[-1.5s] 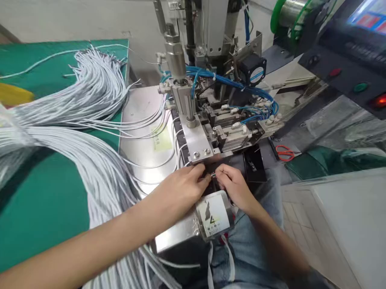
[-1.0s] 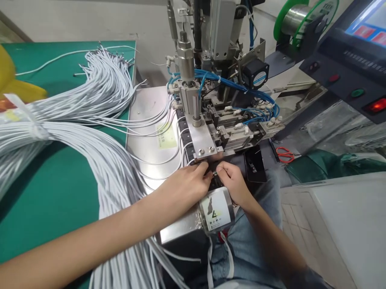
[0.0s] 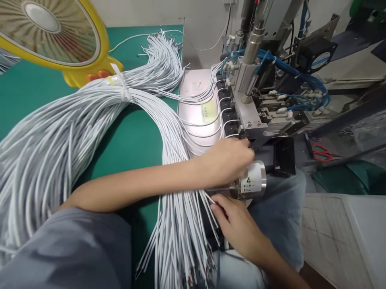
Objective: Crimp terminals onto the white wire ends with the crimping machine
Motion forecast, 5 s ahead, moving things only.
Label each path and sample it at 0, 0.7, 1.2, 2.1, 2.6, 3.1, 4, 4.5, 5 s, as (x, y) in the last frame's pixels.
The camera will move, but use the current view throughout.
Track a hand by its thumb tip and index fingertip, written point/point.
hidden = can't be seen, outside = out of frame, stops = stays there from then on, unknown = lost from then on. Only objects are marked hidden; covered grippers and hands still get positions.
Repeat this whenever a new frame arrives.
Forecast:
white wire: (209, 198) (282, 184) (274, 186) (271, 183) (267, 181) (248, 147) stops
left hand: (246, 159)/(241, 163) (271, 184)/(271, 194) (268, 184)/(260, 196) (273, 185)/(264, 195) (268, 184)/(263, 192) (241, 149)/(239, 153) (228, 153)/(245, 148) stops
right hand: (215, 205)/(208, 207) (300, 186)/(289, 184) (280, 188)/(272, 183) (276, 180)/(268, 184) (276, 179)/(268, 185) (256, 149)/(250, 150) (252, 144)/(251, 150) stops

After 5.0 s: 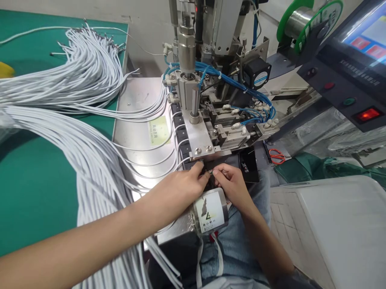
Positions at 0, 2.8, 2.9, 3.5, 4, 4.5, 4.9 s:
white wire: (209, 172) (190, 169) (186, 165) (189, 160) stops
white wire: hidden hidden hidden (164, 253) (236, 214) (226, 191) (224, 191)
left hand: (188, 186)/(206, 176) (199, 201)/(195, 204) (193, 194)/(190, 200) (205, 193)/(196, 199) (240, 227)/(239, 223) (227, 199)/(233, 202) (226, 198)/(228, 203)
right hand: (213, 170)/(212, 177) (225, 244)/(219, 240) (218, 236)/(212, 239) (172, 264)/(164, 267) (245, 216)/(237, 209) (229, 188)/(225, 193) (227, 191)/(223, 199)

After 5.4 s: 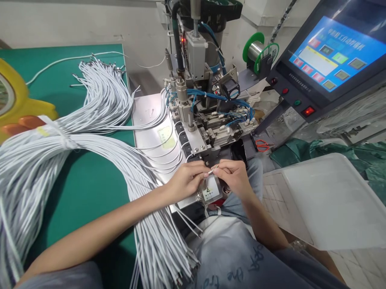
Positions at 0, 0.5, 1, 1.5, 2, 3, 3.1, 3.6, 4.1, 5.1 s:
white wire: (210, 171) (210, 173) (210, 171) (209, 171) (209, 169) (207, 163) (207, 163) (207, 162) (201, 166) (184, 144)
left hand: (211, 174)/(214, 179) (209, 175)/(213, 179) (204, 173)/(210, 176) (208, 173)/(211, 180) (207, 171)/(211, 177) (192, 173)/(206, 163) (193, 173)/(206, 163) (195, 173)/(204, 166) (188, 175)/(190, 177) (217, 187)/(220, 186)
right hand: (212, 171)/(211, 176) (213, 169)/(213, 177) (214, 170)/(221, 181) (215, 167)/(213, 161) (215, 165)/(215, 168) (209, 163)/(210, 166) (208, 163)/(210, 166) (208, 160)/(209, 163) (209, 160)/(211, 166) (194, 225)/(194, 233)

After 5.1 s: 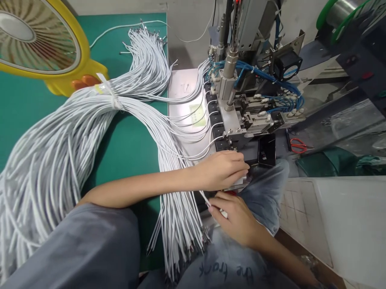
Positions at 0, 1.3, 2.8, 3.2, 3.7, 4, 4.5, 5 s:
white wire: (206, 200) (248, 165) (233, 148) (233, 147) (232, 146) (227, 148) (217, 138) (216, 137)
white wire: hidden hidden hidden hidden hidden hidden (198, 191) (215, 200)
left hand: (246, 171)/(247, 172) (245, 167)/(247, 174) (219, 153)/(225, 151) (216, 155)/(230, 149) (217, 153)/(229, 148) (213, 153)/(214, 158) (215, 147)/(215, 150) (249, 195)/(251, 191)
right hand: (211, 203)/(209, 209) (251, 165)/(246, 167) (237, 147)/(234, 151) (235, 147)/(234, 151) (235, 146)/(234, 151) (234, 144)/(237, 152) (207, 198)/(203, 192) (216, 199)/(210, 201)

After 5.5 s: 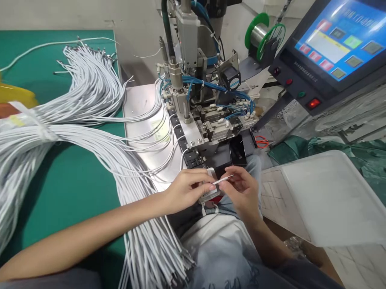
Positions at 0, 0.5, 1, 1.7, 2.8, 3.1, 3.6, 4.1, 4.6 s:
white wire: (220, 181) (214, 176) (212, 174) (208, 172) (207, 166) (208, 168) (202, 159) stops
left hand: (216, 186)/(218, 188) (211, 179)/(217, 182) (209, 176)/(212, 180) (203, 173)/(202, 181) (207, 171)/(210, 175) (208, 172)/(211, 177) (194, 166)/(197, 169) (192, 169)/(201, 164) (192, 168)/(200, 164)
right hand: (221, 182)/(222, 175) (216, 177)/(211, 180) (215, 174)/(215, 185) (213, 173)/(217, 186) (216, 163)/(214, 166) (216, 163)/(214, 168) (206, 159)/(206, 162) stops

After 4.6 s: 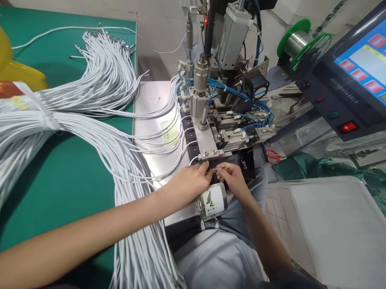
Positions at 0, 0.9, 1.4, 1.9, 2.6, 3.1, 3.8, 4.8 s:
white wire: (213, 170) (191, 161) stops
white wire: hidden hidden (170, 242) (222, 193) (222, 182) (219, 179) (219, 182) (218, 178)
left hand: (200, 178)/(209, 173) (186, 170)/(190, 168) (198, 174)/(195, 179) (225, 199)/(225, 194) (218, 185)/(225, 190) (213, 183)/(221, 185) (216, 184)/(222, 191) (209, 183)/(214, 179)
right hand: (216, 168)/(217, 171) (217, 200)/(212, 206) (172, 247)/(171, 254) (226, 196)/(226, 198) (227, 182)/(221, 186) (224, 178)/(223, 189) (223, 178)/(217, 182) (223, 177)/(227, 194)

